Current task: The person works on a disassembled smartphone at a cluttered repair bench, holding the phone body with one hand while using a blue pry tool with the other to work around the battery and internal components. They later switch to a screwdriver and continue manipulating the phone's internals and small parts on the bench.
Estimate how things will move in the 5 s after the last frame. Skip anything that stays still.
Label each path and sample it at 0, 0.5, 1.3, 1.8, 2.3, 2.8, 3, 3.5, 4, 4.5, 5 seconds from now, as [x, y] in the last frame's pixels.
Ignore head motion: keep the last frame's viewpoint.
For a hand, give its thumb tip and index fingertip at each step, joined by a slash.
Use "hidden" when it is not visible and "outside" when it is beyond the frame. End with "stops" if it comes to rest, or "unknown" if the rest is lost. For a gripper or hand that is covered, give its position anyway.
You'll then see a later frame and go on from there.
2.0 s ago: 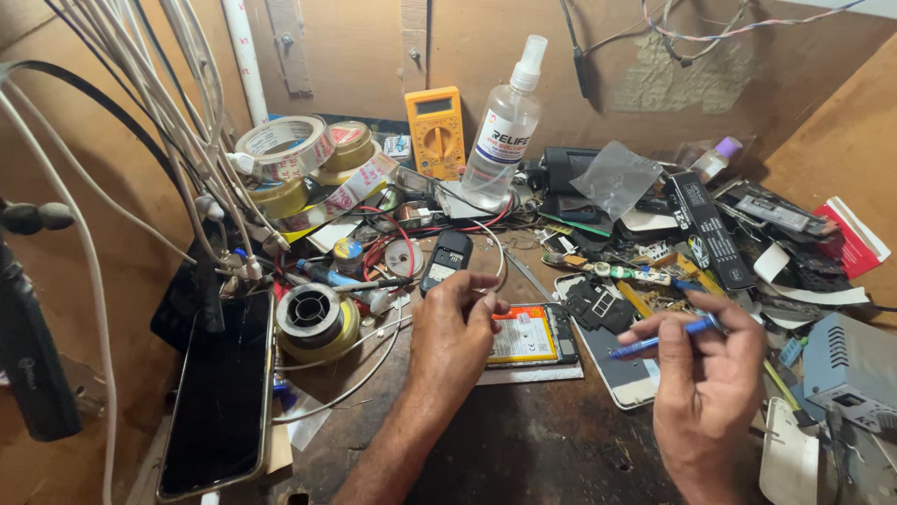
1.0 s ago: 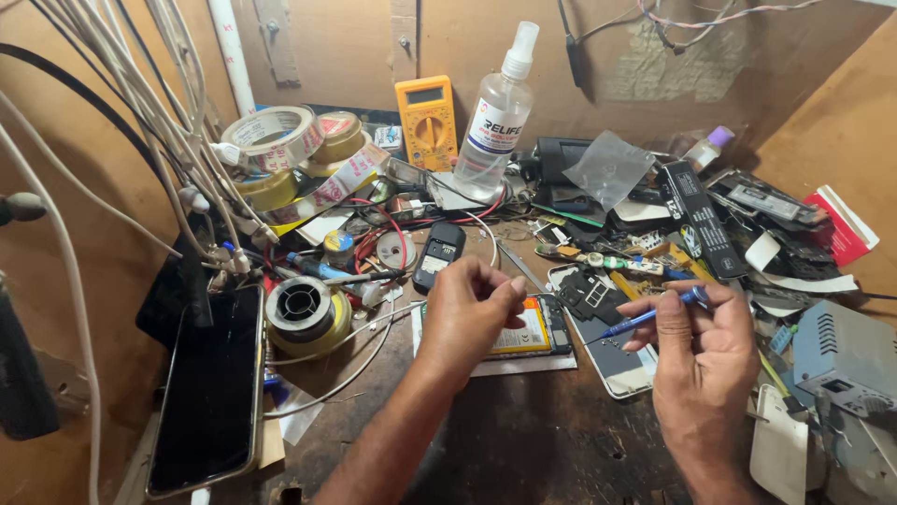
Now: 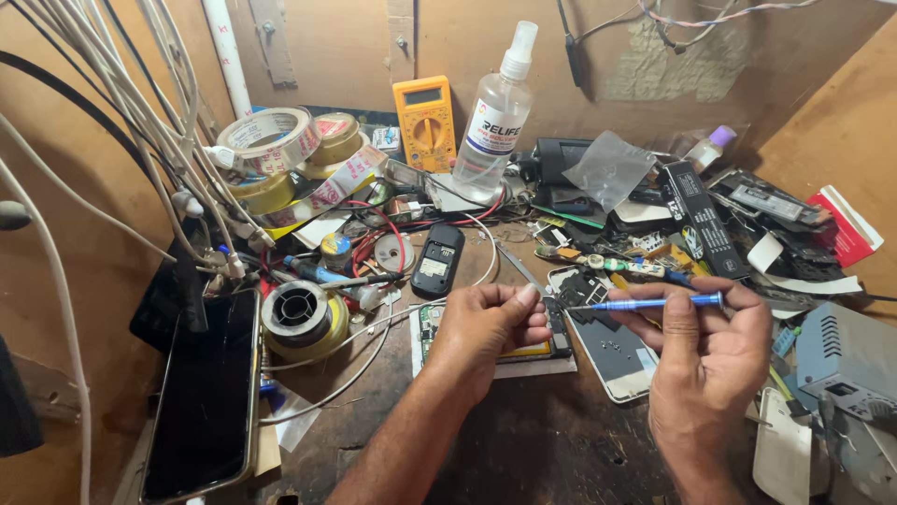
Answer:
blue precision screwdriver: [648, 303] [629, 304] [611, 302] [608, 302] [621, 305] [624, 311] [648, 307] [621, 271] [545, 273] stops
left hand: [530, 288]/[535, 302] [532, 290]/[525, 287] [530, 290]/[516, 286] [530, 290]/[516, 286] [524, 295]/[530, 297] [527, 297]/[535, 301] [521, 297]/[528, 303] [493, 300]/[481, 285] [520, 365]/[491, 289] stops
right hand: [676, 292]/[695, 283] [640, 299]/[675, 280] [619, 297]/[652, 279] [597, 298]/[628, 275] [622, 293]/[645, 286] [636, 297]/[655, 288] [653, 292]/[678, 277] [595, 274]/[594, 273] [517, 293]/[540, 282] [517, 291]/[542, 282] [518, 281]/[547, 281]

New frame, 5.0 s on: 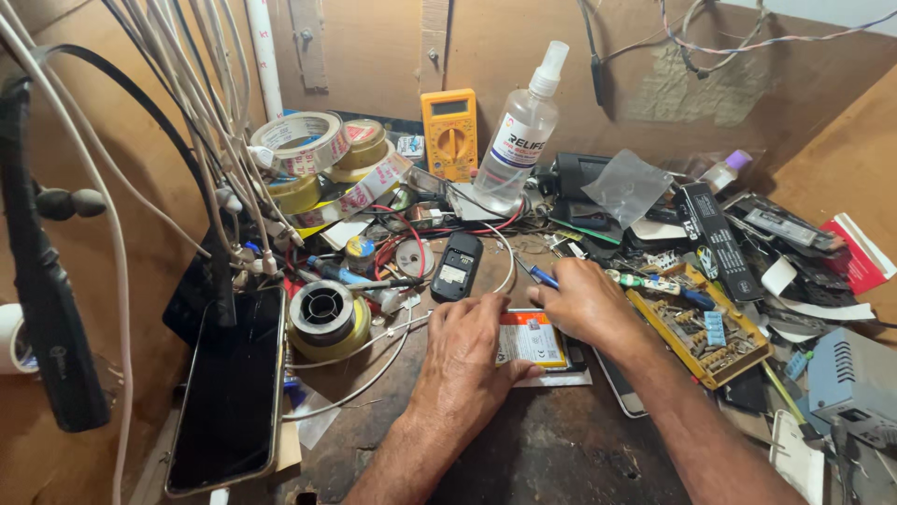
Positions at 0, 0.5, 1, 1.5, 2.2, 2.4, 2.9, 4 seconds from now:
blue precision screwdriver: [556, 286] [585, 302] [592, 302] [599, 281] [585, 281] stops
yellow screwdriver with black cap: [785, 396] [785, 396] [785, 396] [785, 396] [785, 396] [785, 396] [785, 396] [627, 327]
left hand: [533, 376]/[504, 304] [545, 286]/[559, 283] [543, 290]/[543, 281] [540, 282]/[522, 284] [538, 292]/[494, 281] [536, 294]/[489, 281] [553, 296]/[505, 281] [534, 302]/[501, 291]
right hand: [530, 292]/[558, 294] [559, 297]/[567, 299] [562, 287]/[576, 287] [574, 271]/[565, 282] [603, 285]/[601, 267] [746, 332]/[759, 326] [791, 427]/[817, 428] [628, 327]/[661, 309]

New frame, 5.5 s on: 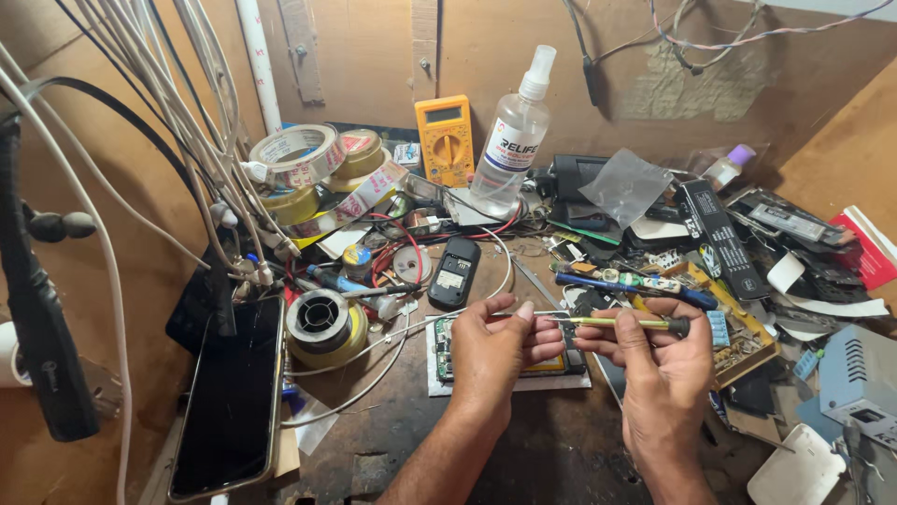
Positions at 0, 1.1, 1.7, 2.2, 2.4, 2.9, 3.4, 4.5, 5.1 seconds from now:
yellow screwdriver with black cap: [621, 323] [638, 310] [630, 313] [624, 313] [622, 312] [622, 311] [624, 311] [623, 313] [638, 312]
left hand: [526, 305]/[515, 297] [543, 387]/[520, 303] [523, 388]/[503, 298] stops
right hand: [626, 314]/[648, 306] [641, 300]/[672, 280] [626, 306]/[658, 286] [622, 305]/[649, 285] [619, 305]/[647, 283] [615, 306]/[644, 282] [618, 306]/[645, 282] [617, 307]/[645, 285] [639, 301]/[672, 280]

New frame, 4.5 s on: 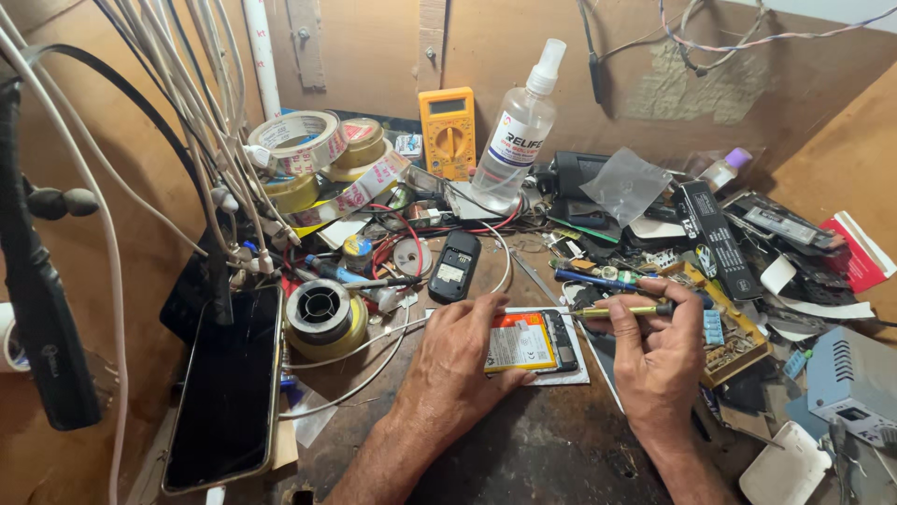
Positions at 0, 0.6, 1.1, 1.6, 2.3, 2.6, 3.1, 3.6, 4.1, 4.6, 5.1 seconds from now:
yellow screwdriver with black cap: [619, 311] [634, 310] [632, 321] [682, 327] [695, 357] [715, 352] [706, 348] [648, 369] [649, 356] [590, 328] [599, 323]
left hand: [524, 381]/[503, 297] [524, 382]/[501, 301] [522, 384]/[499, 302] [521, 383]/[500, 303] [524, 381]/[501, 300] [522, 384]/[504, 298] [523, 382]/[501, 298] [523, 381]/[504, 295] [536, 376]/[521, 290] [537, 310]/[533, 299] [545, 305]/[533, 294]
right hand: [614, 305]/[643, 284] [636, 299]/[670, 279] [629, 314]/[657, 291] [681, 315]/[711, 296] [690, 347]/[720, 324] [708, 343]/[743, 322] [707, 334]/[742, 310] [612, 371]/[629, 362] [619, 351]/[634, 350] [553, 316]/[568, 315] [568, 309]/[581, 310]

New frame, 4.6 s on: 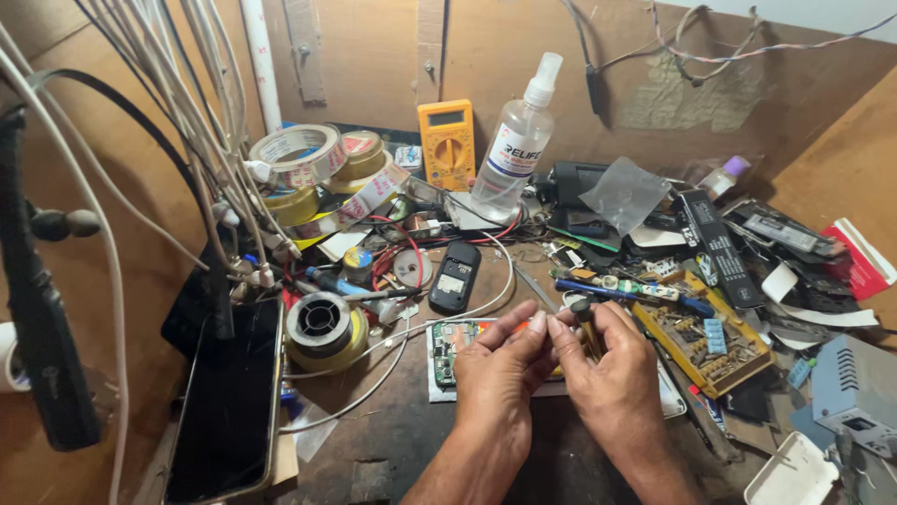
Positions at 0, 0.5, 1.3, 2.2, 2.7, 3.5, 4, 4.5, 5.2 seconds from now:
yellow screwdriver with black cap: [591, 337] [600, 331] [614, 335] [602, 340] [606, 330] [588, 318] [579, 315] [631, 288] [615, 309]
left hand: [538, 318]/[534, 308] [546, 314]/[534, 302] [549, 309]/[522, 307] [556, 312]/[523, 321] [540, 365]/[520, 300] [537, 383]/[507, 295] [536, 383]/[508, 296] [537, 382]/[522, 327] [535, 384]/[530, 332]
right hand: [554, 324]/[568, 323] [569, 318]/[581, 319] [576, 322]/[587, 321] [575, 323]/[594, 318] [587, 320]/[601, 313] [578, 323]/[588, 311] [576, 326]/[588, 315] [623, 293]/[624, 285] [615, 304]/[637, 275]

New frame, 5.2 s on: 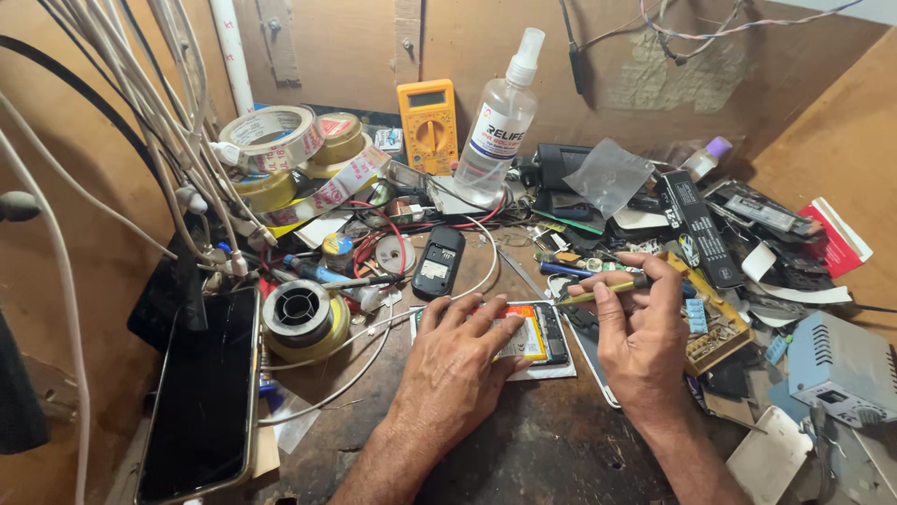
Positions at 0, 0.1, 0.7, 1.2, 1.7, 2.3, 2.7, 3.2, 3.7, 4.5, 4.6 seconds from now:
yellow screwdriver with black cap: [600, 292] [600, 291] [595, 292] [585, 274] [579, 272] [579, 275] [581, 268] [586, 271] [581, 267] [651, 273] [667, 289]
left hand: [521, 368]/[515, 317] [522, 368]/[517, 317] [522, 367]/[514, 315] [524, 364]/[512, 315] [524, 361]/[513, 309] [522, 362]/[510, 309] [520, 361]/[511, 310] [522, 362]/[510, 311] [522, 362]/[510, 311] [522, 359]/[509, 304] [518, 360]/[506, 300]
right hand: [600, 288]/[621, 258] [600, 288]/[621, 258] [594, 286]/[615, 256] [573, 277]/[586, 255] [563, 269]/[574, 246] [566, 272]/[577, 244] [565, 272]/[580, 249] [560, 272]/[582, 245] [561, 270]/[578, 249] [635, 264]/[667, 233] [658, 279]/[685, 250]

